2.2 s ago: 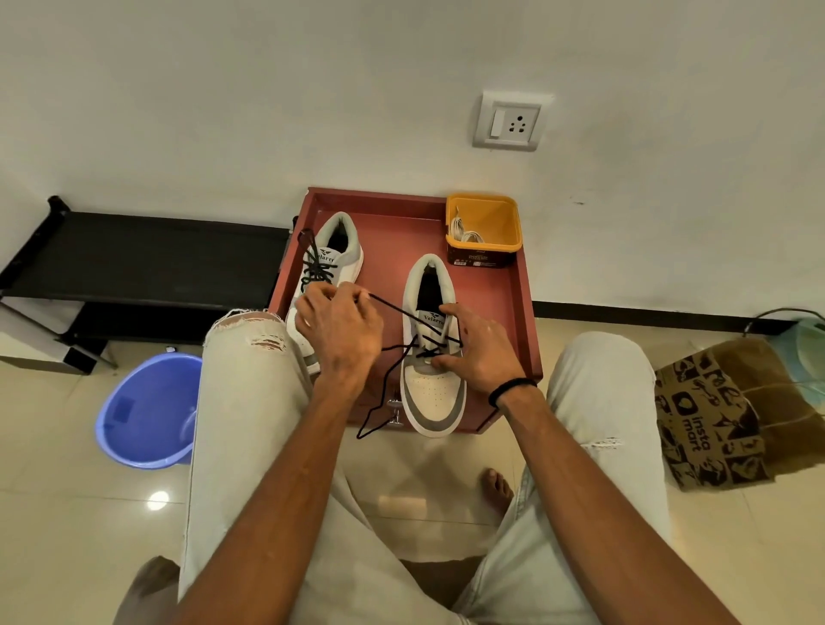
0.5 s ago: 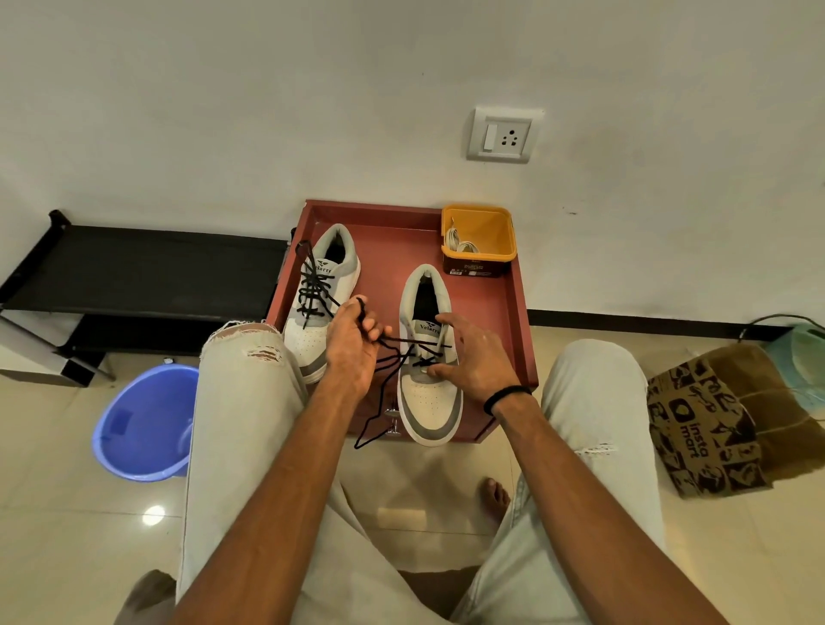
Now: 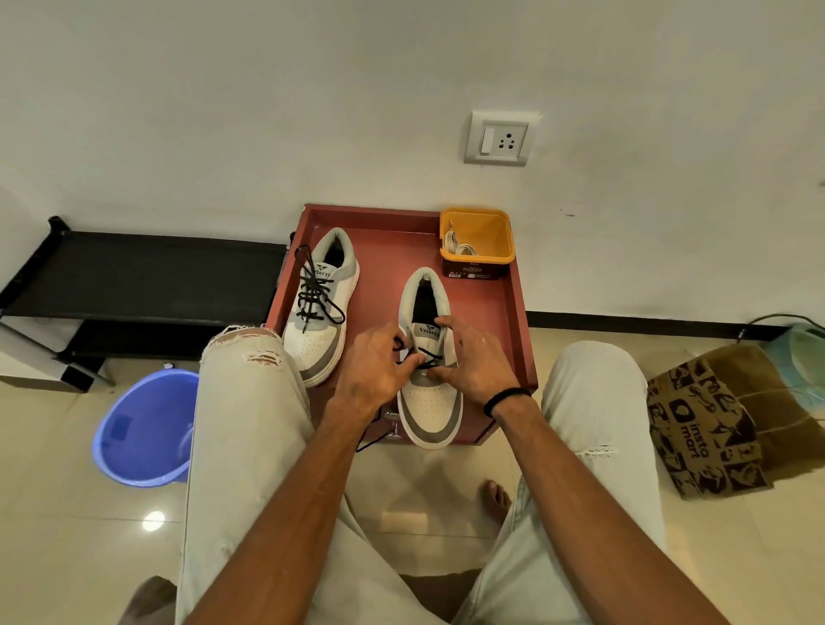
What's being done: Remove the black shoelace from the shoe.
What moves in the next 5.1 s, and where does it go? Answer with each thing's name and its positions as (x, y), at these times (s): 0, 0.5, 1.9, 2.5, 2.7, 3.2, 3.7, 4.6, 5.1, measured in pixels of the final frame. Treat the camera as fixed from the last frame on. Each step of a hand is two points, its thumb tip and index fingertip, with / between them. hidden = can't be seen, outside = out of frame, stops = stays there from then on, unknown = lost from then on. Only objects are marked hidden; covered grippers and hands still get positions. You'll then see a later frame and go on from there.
black shoelace: (415, 356) (417, 352) (425, 350) (444, 335) (447, 344) (423, 355) (437, 332) (433, 351) (460, 333)
left hand: (423, 354)/(406, 342) (412, 341)/(405, 323) (411, 346)/(409, 347) stops
right hand: (428, 374)/(438, 320) (431, 356)/(426, 349) (425, 346)/(424, 342) (467, 315)/(466, 313) (471, 316)/(472, 312) (433, 351)/(431, 351) (452, 316)/(450, 317) (440, 349)/(440, 350) (475, 307)/(478, 306)

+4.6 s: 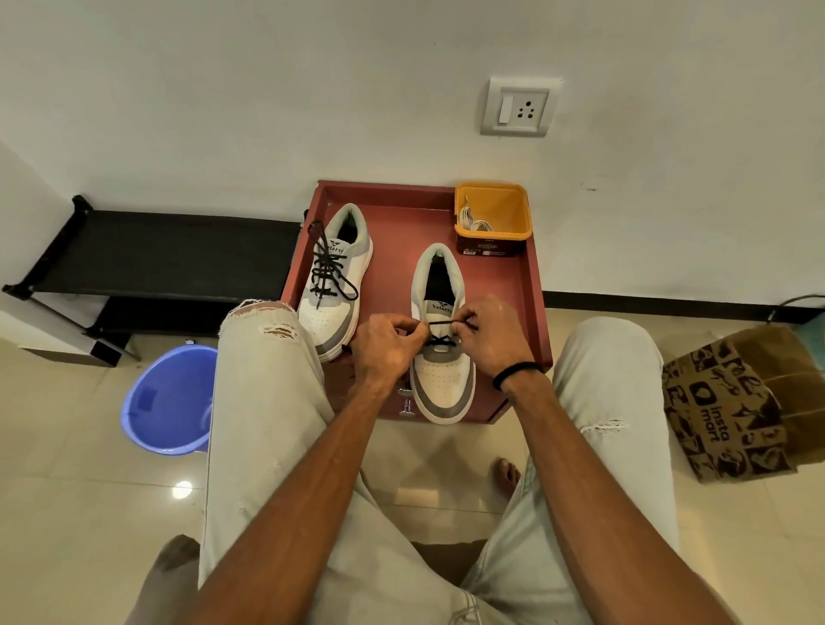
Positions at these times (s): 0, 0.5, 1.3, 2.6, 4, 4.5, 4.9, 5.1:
black shoelace: (446, 327) (474, 310) (490, 324) (449, 337) (443, 330) (441, 331) (436, 326) (420, 318)
left hand: (425, 323)/(419, 324) (428, 322)/(420, 325) (451, 339)/(444, 325) (436, 339)/(434, 325) (423, 312)/(417, 311) (426, 320)/(426, 304) (414, 307)/(411, 305) (378, 285)/(384, 284)
right hand: (453, 325)/(454, 327) (489, 283)/(493, 282) (504, 261)/(505, 239) (442, 348)/(448, 311) (443, 353)/(451, 314) stops

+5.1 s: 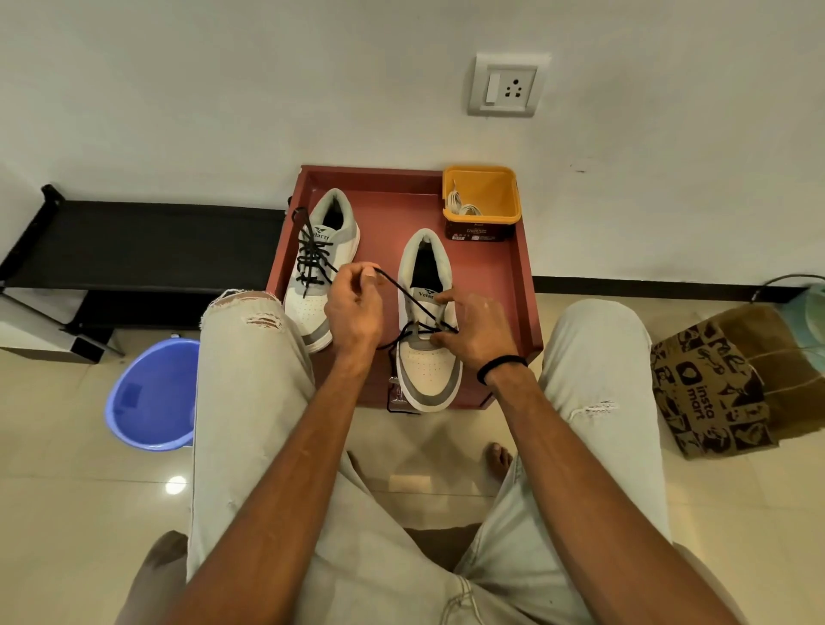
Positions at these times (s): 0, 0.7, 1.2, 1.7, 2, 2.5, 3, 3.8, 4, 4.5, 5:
black shoelace: (410, 303) (430, 323) (424, 307) (388, 345) (379, 334) (427, 315) (429, 316) (424, 321) (422, 322) (425, 309) (422, 319)
left hand: (366, 271)/(373, 269) (433, 317)/(430, 298) (413, 287)/(415, 292) (335, 282)/(324, 278) (422, 305)/(404, 298) (408, 308)/(406, 316) stops
right hand: (432, 340)/(440, 299) (432, 339)/(438, 300) (432, 339)/(440, 298) (431, 326)/(430, 312) (432, 322)/(428, 320) (442, 312)/(448, 295) (427, 316)/(427, 316) (431, 307)/(427, 306) (427, 325)/(426, 328) (441, 297)/(442, 301) (428, 306)/(427, 309)

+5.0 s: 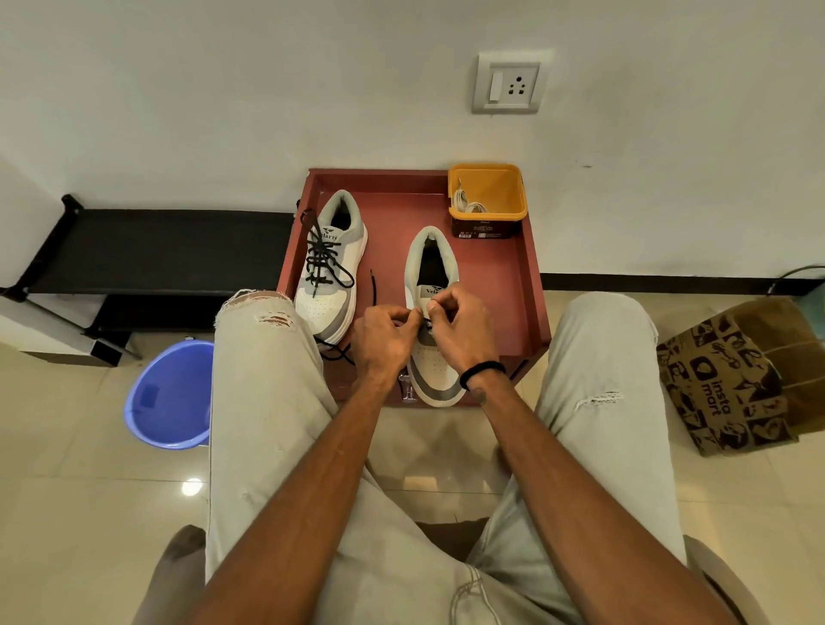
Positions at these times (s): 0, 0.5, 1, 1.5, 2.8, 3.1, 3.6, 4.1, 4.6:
black shoelace: (428, 317) (432, 315) (434, 322) (435, 312) (437, 327) (460, 333) (448, 329) (441, 327) (435, 323)
left hand: (417, 304)/(415, 314) (416, 306)/(412, 315) (415, 306)/(412, 314) (416, 304)/(413, 312) (416, 306)/(409, 312) (436, 317)/(435, 308) (438, 317)/(435, 330) (439, 329)/(434, 315) (421, 319)/(419, 294)
right hand: (434, 304)/(433, 307) (444, 308)/(443, 309) (449, 302)/(444, 305) (440, 303)/(441, 305) (447, 302)/(448, 307) (467, 270)/(466, 254) (444, 345)/(441, 302) (440, 348)/(439, 304) (436, 351)/(438, 309)

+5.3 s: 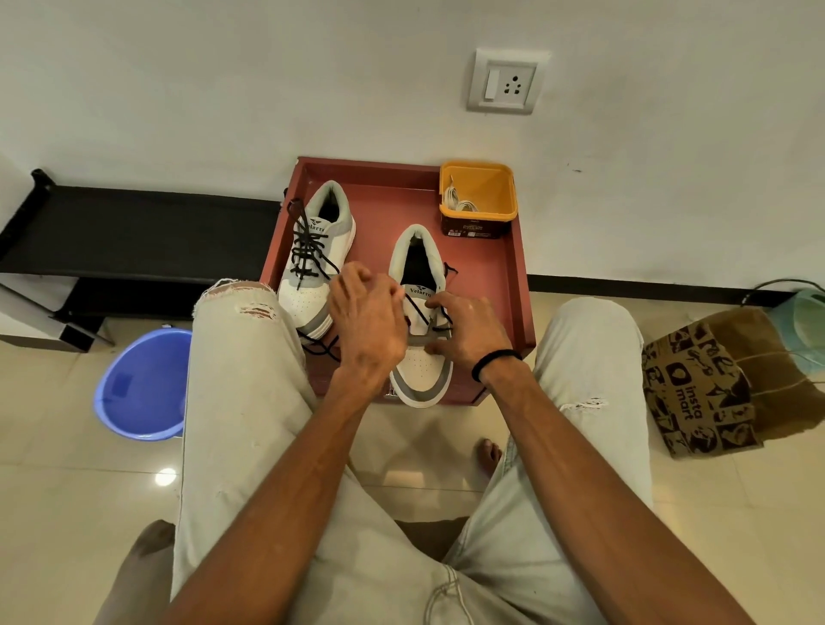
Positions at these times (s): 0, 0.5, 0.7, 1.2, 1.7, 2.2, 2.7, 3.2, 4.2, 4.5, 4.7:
black shoelace: (419, 312) (430, 323) (432, 322) (363, 307) (361, 291) (372, 309) (349, 274) (373, 317) (413, 299) (422, 289) (429, 269)
left hand: (394, 296)/(391, 295) (419, 328)/(415, 312) (422, 312)/(417, 308) (316, 263)/(329, 268) (337, 193)/(335, 208) (367, 298)/(340, 283) (300, 183)/(292, 213) (384, 327)/(391, 281) (413, 331)/(406, 300) (415, 332)/(407, 306) (415, 333)/(406, 309)
right hand: (423, 351)/(427, 304) (420, 345)/(424, 303) (425, 346)/(429, 302) (423, 351)/(427, 306) (420, 351)/(425, 309) (421, 352)/(429, 309) (422, 350)/(428, 306) (406, 315)/(405, 311) (431, 295)/(432, 298) (445, 274)/(445, 275) (461, 246)/(460, 248)

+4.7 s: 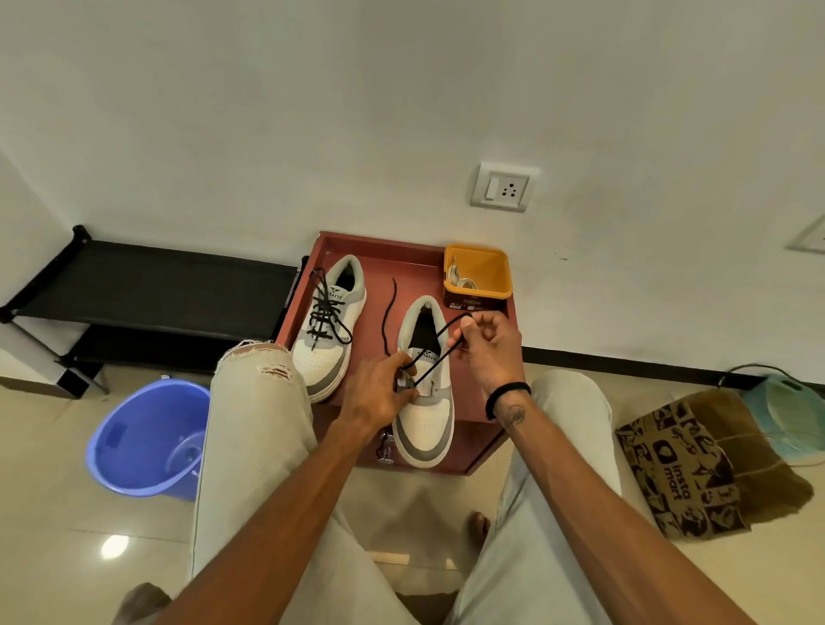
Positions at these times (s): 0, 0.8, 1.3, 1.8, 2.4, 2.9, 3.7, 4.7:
black shoelace: (438, 338) (427, 372) (435, 357) (421, 378) (432, 368) (415, 373) (426, 358) (442, 384)
left hand: (421, 395)/(413, 372) (422, 395)/(414, 369) (422, 393)/(413, 373) (423, 393)/(414, 369) (420, 392)/(411, 370) (420, 389)/(413, 370) (420, 391)/(411, 372) (413, 367)/(413, 366)
right hand: (467, 319)/(467, 321) (454, 388)/(456, 389) (448, 340)/(451, 346) (434, 391)/(436, 381) (437, 355)/(437, 355) (430, 382)/(432, 379) (435, 343)/(433, 342) (438, 380)/(438, 373)

